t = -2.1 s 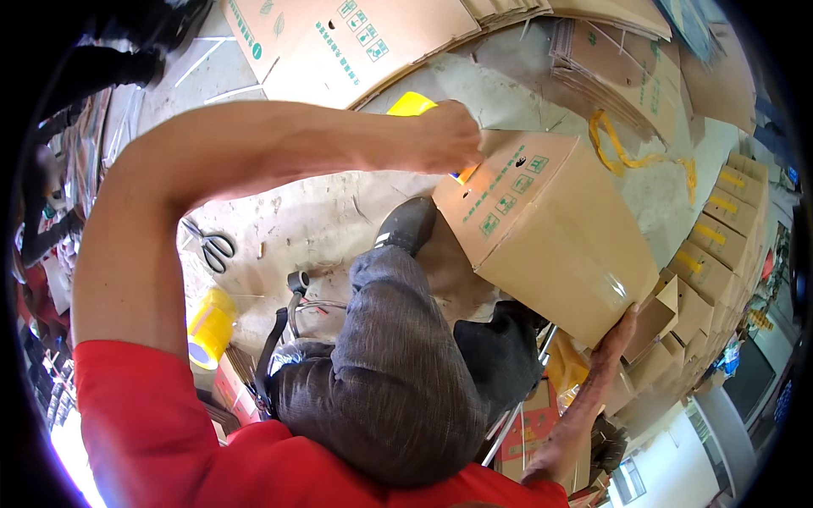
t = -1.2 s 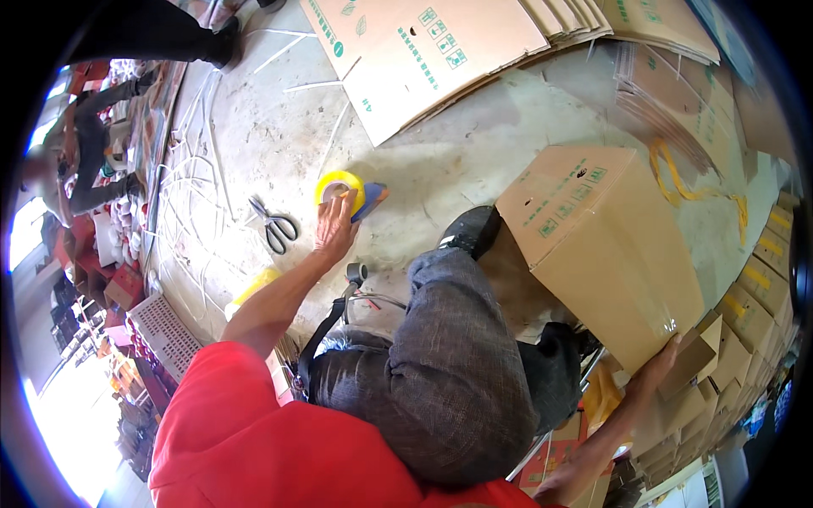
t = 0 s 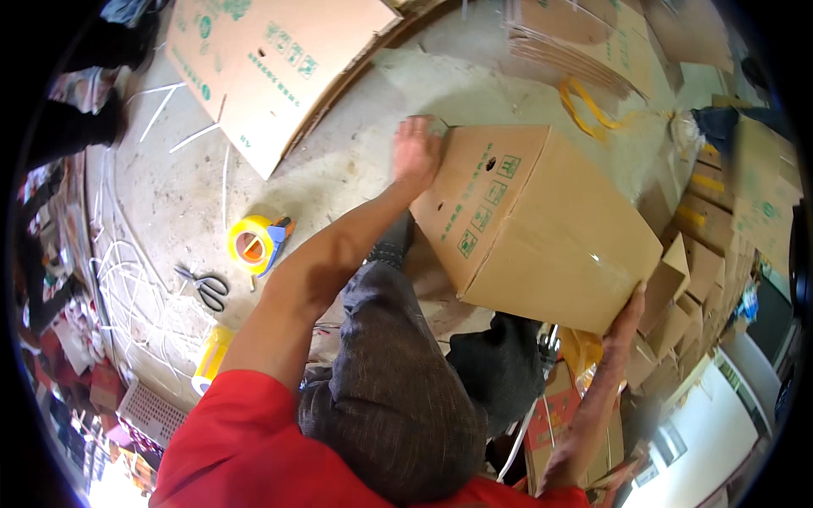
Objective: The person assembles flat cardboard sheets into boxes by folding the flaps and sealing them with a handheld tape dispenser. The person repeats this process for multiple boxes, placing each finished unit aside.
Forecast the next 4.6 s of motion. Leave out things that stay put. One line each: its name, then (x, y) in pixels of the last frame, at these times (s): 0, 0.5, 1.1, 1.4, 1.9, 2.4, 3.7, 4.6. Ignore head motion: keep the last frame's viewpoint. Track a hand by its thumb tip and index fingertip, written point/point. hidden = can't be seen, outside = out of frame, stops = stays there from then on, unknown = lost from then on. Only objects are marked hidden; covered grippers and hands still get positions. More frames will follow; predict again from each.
brown cardboard box with green print: (533, 222) (524, 254) hidden hidden hidden hidden hidden hidden
brown cardboard box with green print: (267, 70) (267, 70) (267, 70) (267, 70) (267, 70) (243, 30) hidden (553, 314)
left hand: (436, 135)/(432, 121) (409, 213)/(433, 179) (703, 425)/(707, 430) unknown
right hand: (640, 284)/(622, 270) (612, 279)/(599, 271) (506, 350)/(522, 334) (526, 350)/(545, 332) (523, 320)/(541, 301) (510, 305)/(526, 285) (638, 285)/(658, 262) (658, 319)/(654, 298)

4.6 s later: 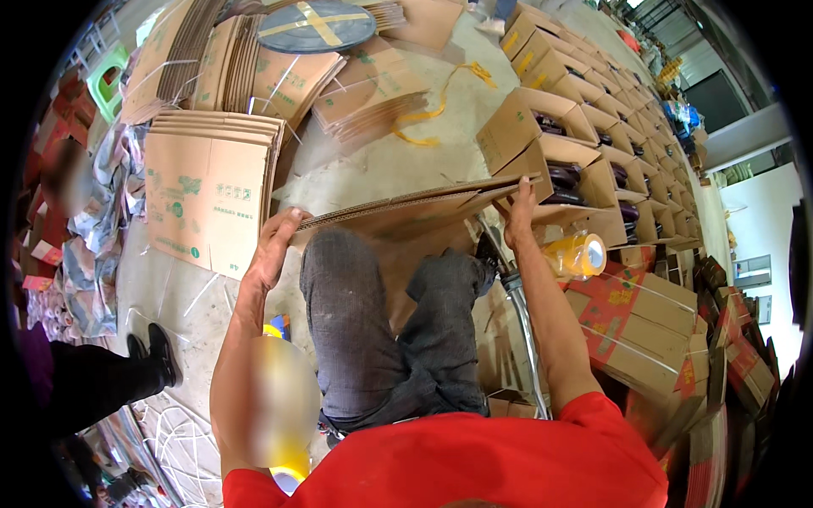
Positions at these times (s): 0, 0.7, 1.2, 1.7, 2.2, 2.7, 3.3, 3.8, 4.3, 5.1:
brown cardboard box with green print: (413, 222) (410, 216) (366, 208) (364, 184) (358, 181) (356, 173) (364, 182) (380, 195) (385, 185) (391, 189)
left hand: (298, 213)/(312, 223) (324, 220)/(313, 219) (302, 194)/(300, 196) (295, 160)/(296, 159) (354, 196)/(339, 194) (373, 173)/(354, 165) (346, 166)/(314, 143) (352, 196)/(314, 175) (429, 133)/(419, 126) (411, 188)/(428, 166)
right hand: (524, 177)/(523, 176) (502, 169)/(497, 171) (494, 174)/(489, 177) (452, 168)/(464, 157) (427, 180)/(424, 166) (448, 165)/(445, 156) (463, 183)/(464, 182) (472, 210)/(474, 197) (448, 202)/(451, 191) (450, 206)/(463, 191)

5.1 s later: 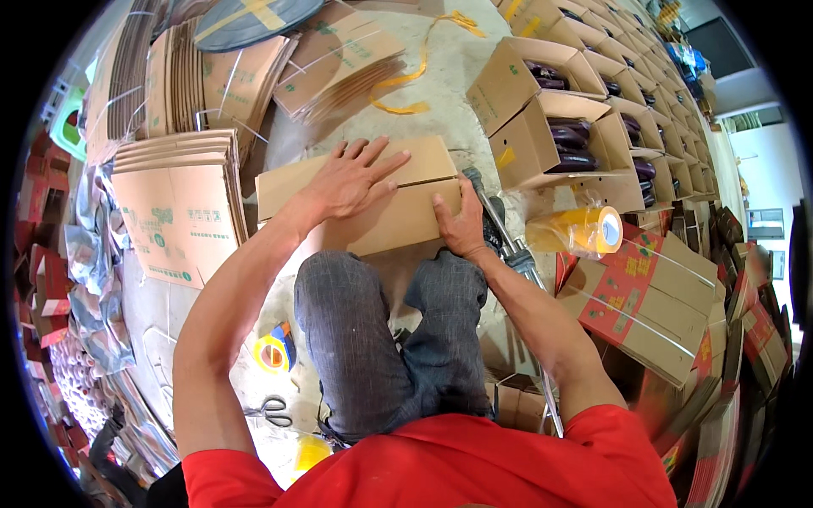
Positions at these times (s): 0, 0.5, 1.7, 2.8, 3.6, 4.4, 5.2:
blue and orange tape dispenser with yellow roll: (274, 351) (274, 351) (273, 347) (313, 170) (344, 165) (356, 163) (366, 156)
brown cardboard box with green print: (362, 197) (361, 202) (361, 185) (319, 211) stops
left hand: (389, 183)/(407, 154) (393, 188)/(405, 155) (295, 344)/(267, 339) (324, 197)/(310, 153) (348, 187)/(341, 131) (348, 189)/(366, 127) (348, 182)/(372, 149)
right hand: (438, 197)/(452, 175) (438, 196)/(454, 180) (451, 154)/(441, 167) (396, 154)/(389, 163) (400, 131)/(374, 164) (395, 139)/(394, 163) (484, 141)/(485, 158)

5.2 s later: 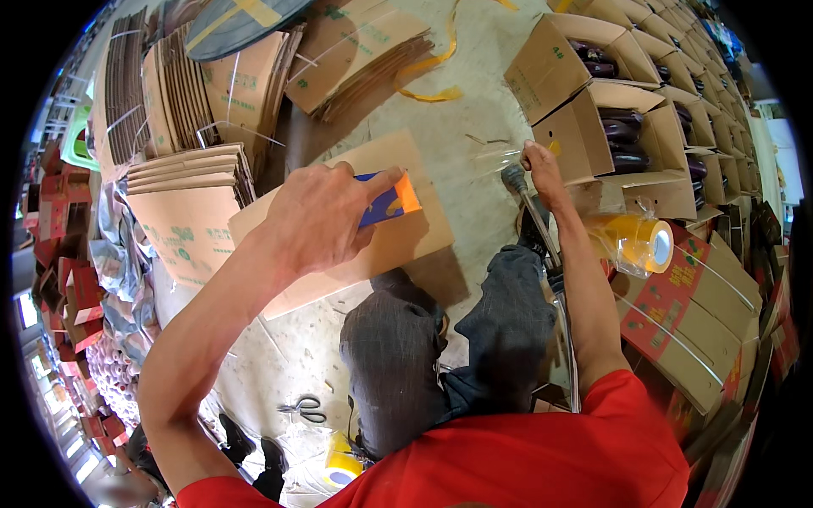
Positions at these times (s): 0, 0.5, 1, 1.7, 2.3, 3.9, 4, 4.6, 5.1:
blue and orange tape dispenser with yellow roll: (381, 198) (386, 205) (369, 218) (365, 225) (370, 223) (304, 229) (291, 235) (249, 265) (311, 257)
brown cardboard box with green print: (349, 229) (349, 229) (366, 223) (390, 198) (388, 186) (329, 232) (330, 231) (344, 209) (399, 199)
left hand: (366, 219)/(392, 177) (381, 209)/(398, 173) (374, 216)/(401, 172) (369, 220)/(401, 172) (372, 221)/(402, 174) (290, 245)/(299, 227) (276, 252)/(283, 234) (243, 294)/(243, 251) (299, 282)/(279, 251)
right hand: (525, 141)/(526, 160) (487, 165)/(488, 180) (422, 189)/(424, 202) (411, 145)/(393, 140) (432, 136)/(423, 131) (425, 167)/(431, 182) (426, 167)/(431, 182) (443, 143)/(441, 163) (499, 135)/(492, 149)

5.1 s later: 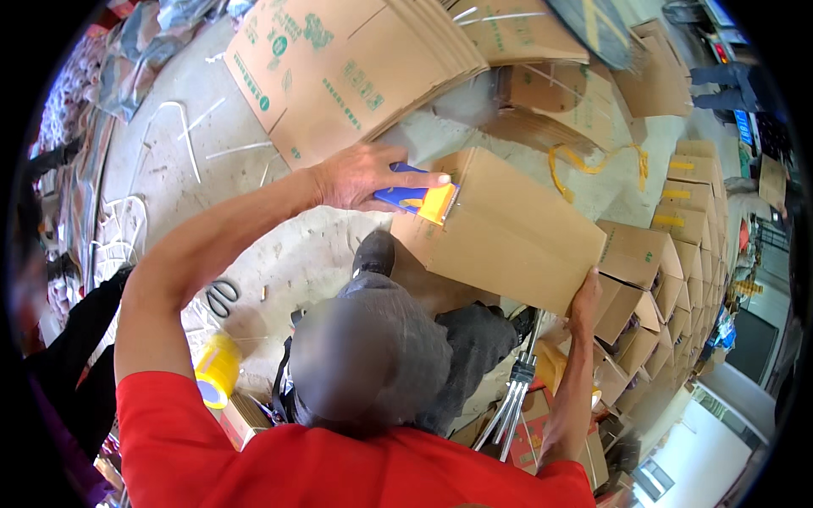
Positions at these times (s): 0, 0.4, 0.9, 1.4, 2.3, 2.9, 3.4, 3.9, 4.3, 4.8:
blue and orange tape dispenser with yellow roll: (417, 197) (394, 189) (385, 164) (335, 215) (302, 242) stops
brown cardboard box with green print: (502, 229) (508, 243) (514, 244) (508, 235) (506, 247) (487, 292) (633, 164) (704, 118) stops
brown cardboard box with green print: (330, 70) (330, 70) (330, 70) (330, 70) (330, 70) (330, 70) (330, 70) (330, 70) (330, 70) (326, 31)
left hand: (400, 210)/(446, 183) (384, 201)/(420, 180) (392, 199)/(405, 190) (340, 236)/(353, 201) (456, 140)/(456, 125) (429, 220)/(440, 213) (671, 380)/(700, 354) (650, 305)/(689, 295) (413, 142)/(419, 100) (431, 87)/(438, 54)
right hand: (594, 268)/(575, 265) (601, 272)/(583, 269) (601, 275)/(584, 270) (605, 272)/(588, 265) (605, 273)/(588, 268) (607, 294)/(596, 289) (532, 350)/(537, 342) (522, 347)/(532, 339) (504, 317)/(514, 308) (492, 297)/(502, 291)

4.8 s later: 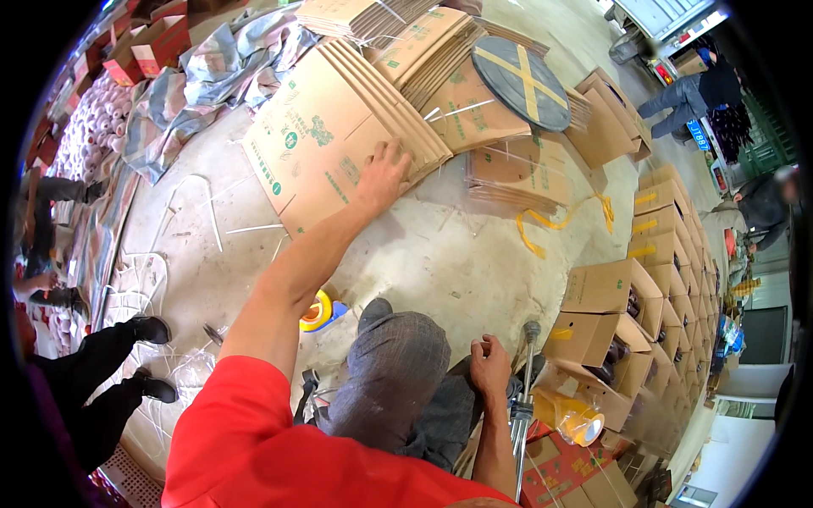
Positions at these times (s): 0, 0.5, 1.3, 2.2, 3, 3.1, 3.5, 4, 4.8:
brown cardboard box with green print: (324, 142) (256, 138) (524, 311) (498, 343) (511, 294) (501, 284) (482, 259) (476, 271) (470, 268)
left hand: (404, 180)/(406, 153) (253, 165)/(249, 141) (411, 265)/(415, 250) (424, 307)/(421, 301) (442, 232)/(450, 211) (437, 222)/(446, 197) (448, 238)/(455, 220) (454, 296)/(439, 266) (424, 252)/(417, 213)
right hand: (477, 341)/(485, 336) (471, 332)/(478, 327) (641, 341)/(635, 321) (589, 359)/(584, 350) (560, 340)/(564, 331) (551, 334)/(562, 325) (504, 303)/(532, 283) (528, 293)/(522, 281) (516, 320)/(520, 311)

